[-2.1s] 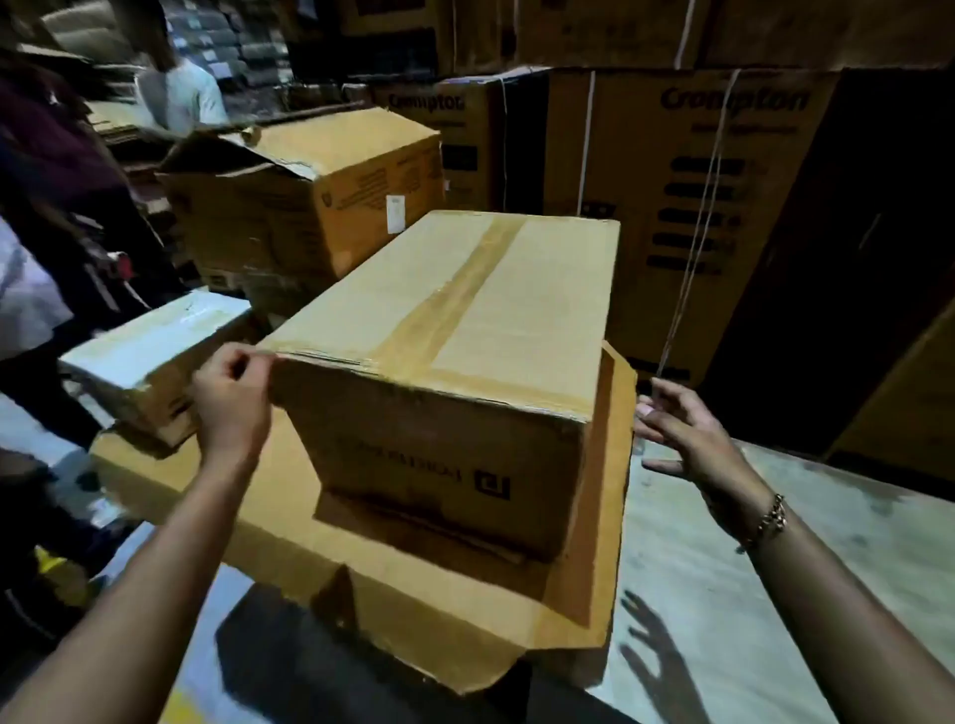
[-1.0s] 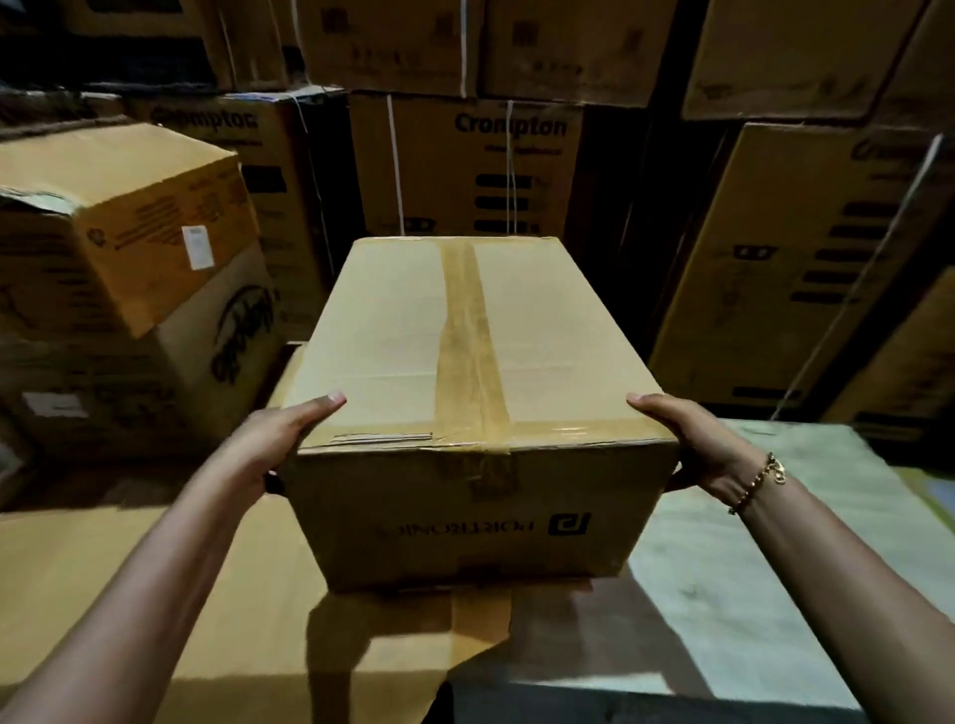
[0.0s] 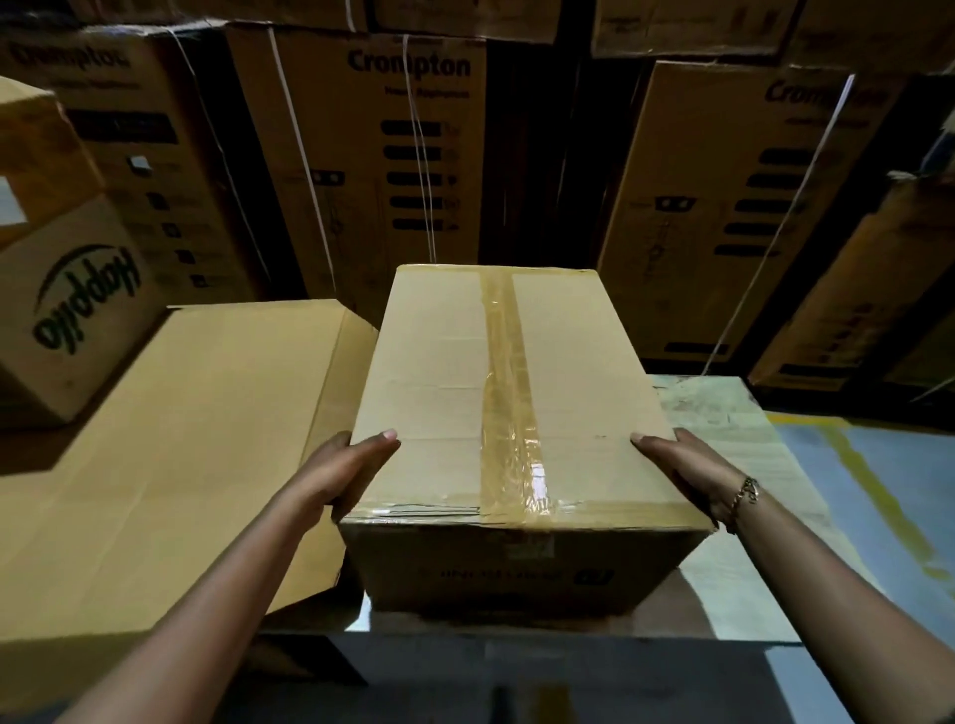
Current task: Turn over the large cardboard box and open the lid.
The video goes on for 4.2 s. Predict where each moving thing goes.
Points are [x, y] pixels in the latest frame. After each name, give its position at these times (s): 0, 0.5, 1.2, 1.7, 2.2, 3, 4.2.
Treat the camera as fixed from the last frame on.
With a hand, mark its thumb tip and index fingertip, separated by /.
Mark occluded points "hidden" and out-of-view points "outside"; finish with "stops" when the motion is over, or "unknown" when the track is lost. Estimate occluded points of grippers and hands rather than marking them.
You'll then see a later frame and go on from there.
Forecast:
large taped cardboard box: [515, 440] [511, 429] [516, 328] [547, 392] [546, 410] [522, 422] [606, 410]
left hand: [395, 426]/[380, 445] [418, 373]/[413, 389] [417, 386]/[389, 353] [326, 342]/[363, 339] [374, 256]/[360, 295] [319, 451]/[371, 471] [513, 416]/[489, 397]
right hand: [627, 438]/[641, 444] [597, 369]/[608, 394] [635, 379]/[652, 363] [789, 362]/[705, 372] [739, 251]/[716, 296] [691, 512]/[668, 487] [739, 420]/[735, 407]

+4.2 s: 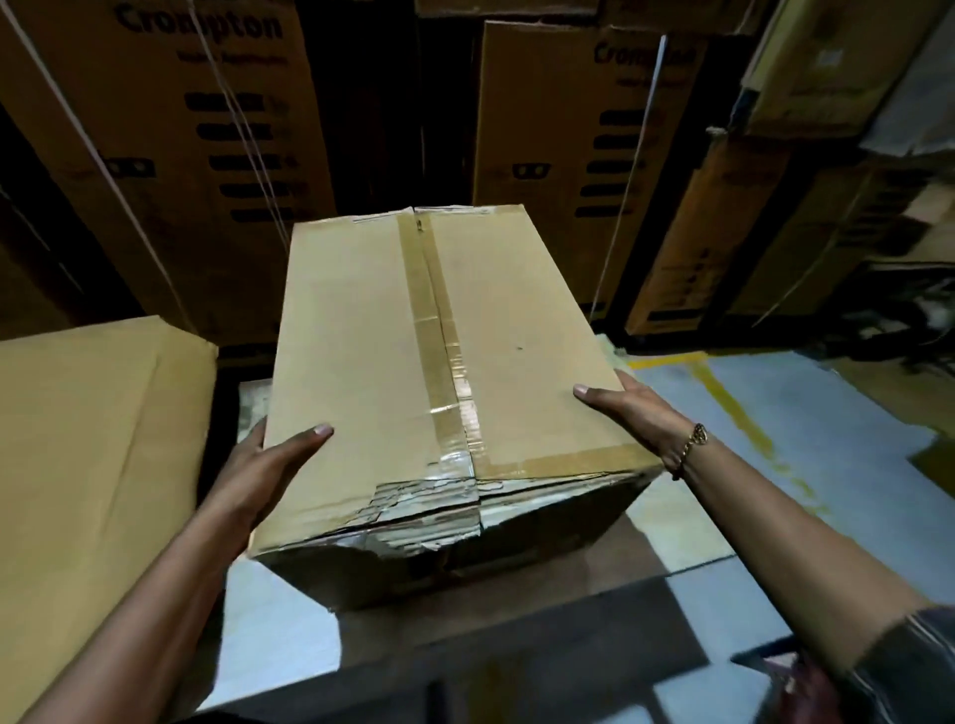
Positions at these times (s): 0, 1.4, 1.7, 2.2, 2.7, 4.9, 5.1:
large taped cardboard box: [445, 403] [712, 408] [728, 412] [768, 421] [734, 417] [823, 411] [860, 446]
left hand: [333, 432]/[316, 412] [739, 452]/[645, 394] [760, 498]/[681, 402] [686, 444]/[668, 386] [545, 492]/[548, 512] [722, 308]/[680, 360] [850, 439]/[750, 453]
right hand: [575, 390]/[575, 375] [709, 421]/[698, 365] [762, 470]/[711, 379] [841, 440]/[811, 376] [919, 406]/[895, 419] unknown

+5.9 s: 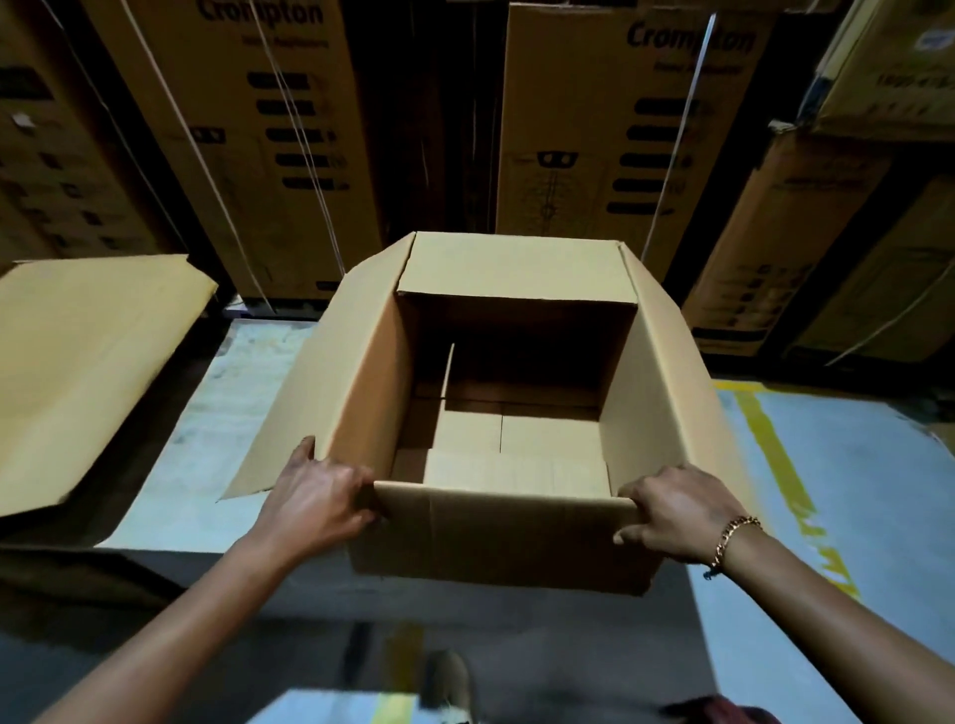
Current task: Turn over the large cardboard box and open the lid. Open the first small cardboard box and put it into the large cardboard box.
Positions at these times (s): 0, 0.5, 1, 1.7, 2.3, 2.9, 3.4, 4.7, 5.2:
large taped cardboard box: [507, 411] [514, 407] [506, 381] [512, 357] [517, 399] [504, 405] [526, 441] [294, 356] [294, 356]
left hand: [379, 505]/[372, 485] [417, 335]/[412, 319] [414, 269]/[413, 248] [434, 236]/[414, 196] [443, 241]/[434, 235] [378, 372]/[355, 343] [367, 459]/[361, 429] outside outside
right hand: [610, 533]/[638, 514] [601, 345]/[611, 340] [615, 264]/[636, 261] [601, 251]/[611, 225] [602, 255]/[610, 250] [639, 378]/[661, 344] [701, 482]/[698, 446] [42, 387]/[59, 360] outside

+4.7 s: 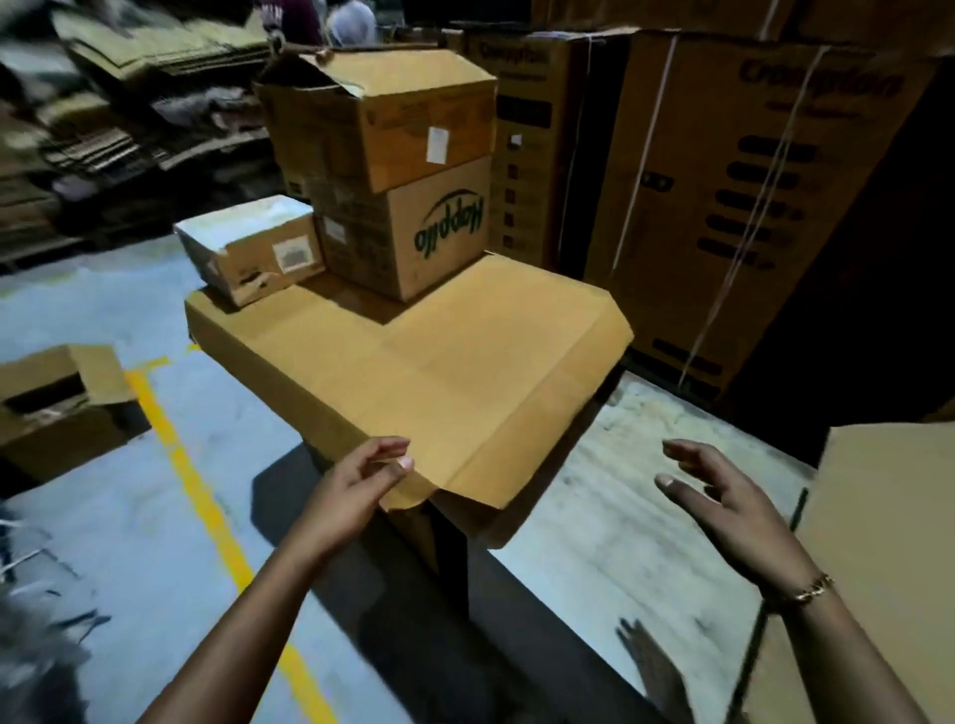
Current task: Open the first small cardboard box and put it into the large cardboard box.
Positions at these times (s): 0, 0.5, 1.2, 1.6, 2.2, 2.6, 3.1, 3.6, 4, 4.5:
small orange-brown cardboard box with torn flaps: [380, 119] [380, 119] [380, 119] [371, 140] [430, 142] [546, 206] [803, 315] outside outside outside
left hand: [413, 457]/[414, 443] [336, 301]/[343, 296] [232, 58]/[260, 83] [272, 67]/[275, 90] [300, 112]/[301, 110] [379, 174]/[406, 180] [585, 266]/[600, 255] outside/[927, 360] outside outside
right hand: [660, 478]/[659, 443] [503, 274]/[516, 272] [366, 95]/[369, 111] [354, 73]/[354, 102] [393, 124]/[394, 129] [483, 203]/[515, 208] [767, 357]/[851, 363] outside unknown

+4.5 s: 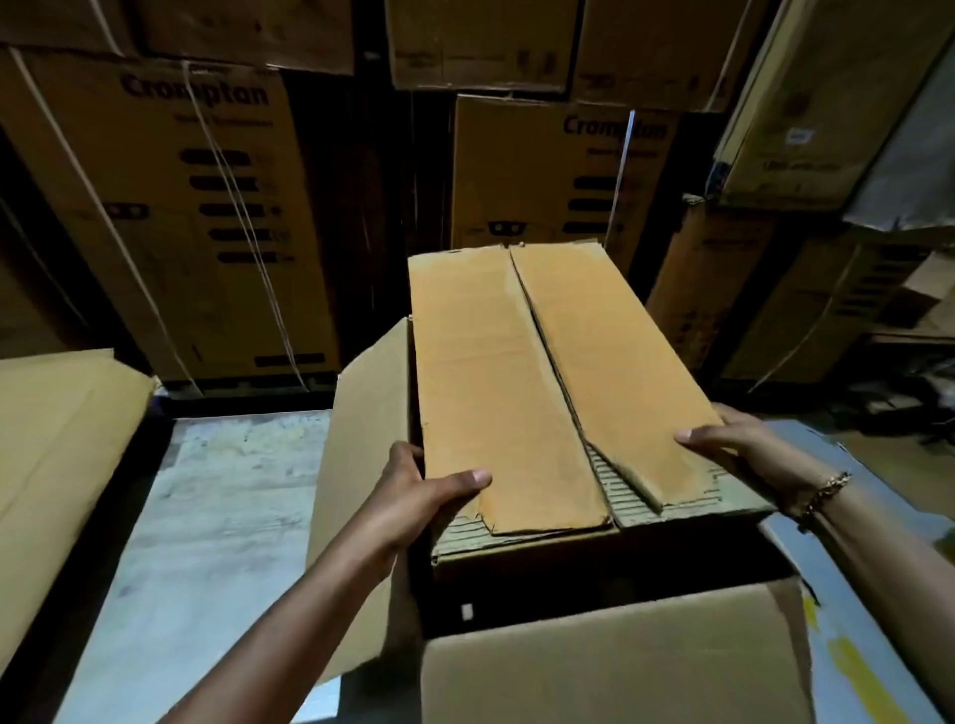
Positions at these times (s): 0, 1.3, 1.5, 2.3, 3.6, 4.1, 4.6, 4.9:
small orange-brown cardboard box with torn flaps: [560, 411] [533, 478] [544, 480] [544, 477] [552, 475] [543, 470] [539, 485] [540, 482]
left hand: [483, 468]/[435, 453] [538, 528]/[504, 464] [556, 510]/[491, 459] [440, 501]/[415, 451] [506, 516]/[469, 460] [500, 487]/[467, 435] [471, 401]/[458, 362] [456, 406]/[445, 368]
right hand: [673, 443]/[665, 422] [576, 506]/[584, 456] [647, 460]/[641, 424] [702, 455]/[701, 420] [697, 515]/[682, 485] [601, 448]/[598, 431] [576, 407]/[574, 383] [576, 342]/[584, 332]

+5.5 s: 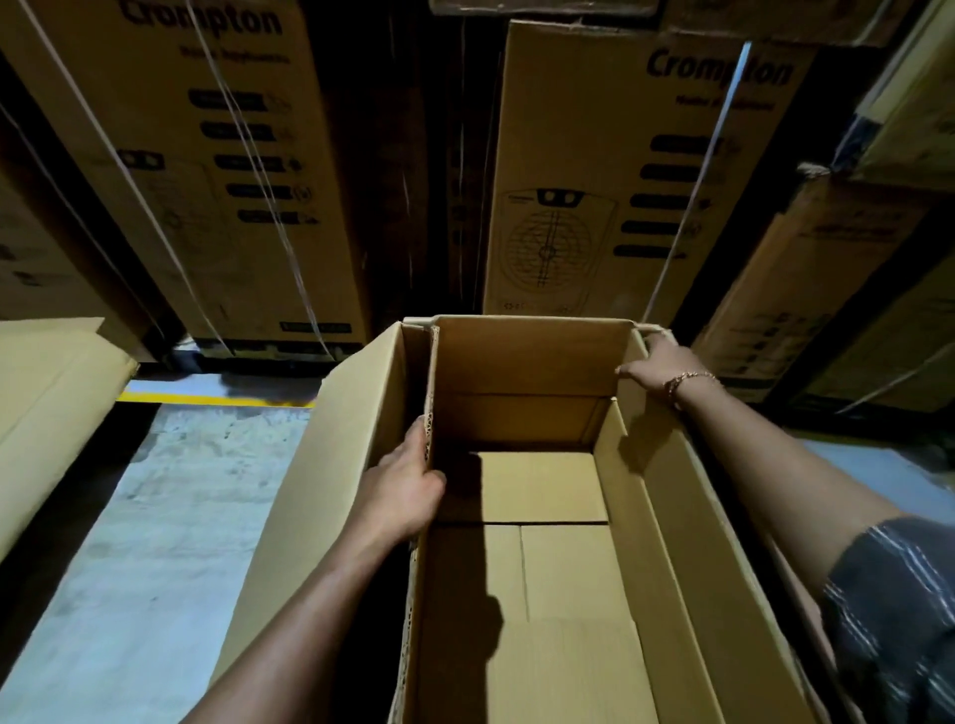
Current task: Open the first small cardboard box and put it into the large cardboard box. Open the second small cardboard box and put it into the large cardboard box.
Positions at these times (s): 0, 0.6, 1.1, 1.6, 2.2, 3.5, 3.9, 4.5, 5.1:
small orange-brown cardboard box with torn flaps: [552, 522] [549, 529] [550, 521] [529, 487] [529, 487] hidden hidden hidden hidden
left hand: [433, 471]/[424, 408] [440, 503]/[420, 444] [426, 611]/[408, 543] [360, 619]/[331, 547] outside outside outside outside outside
right hand: [616, 367]/[639, 348] [712, 579]/[726, 527] [762, 649]/[758, 604] [744, 623]/[769, 545] outside outside outside outside outside

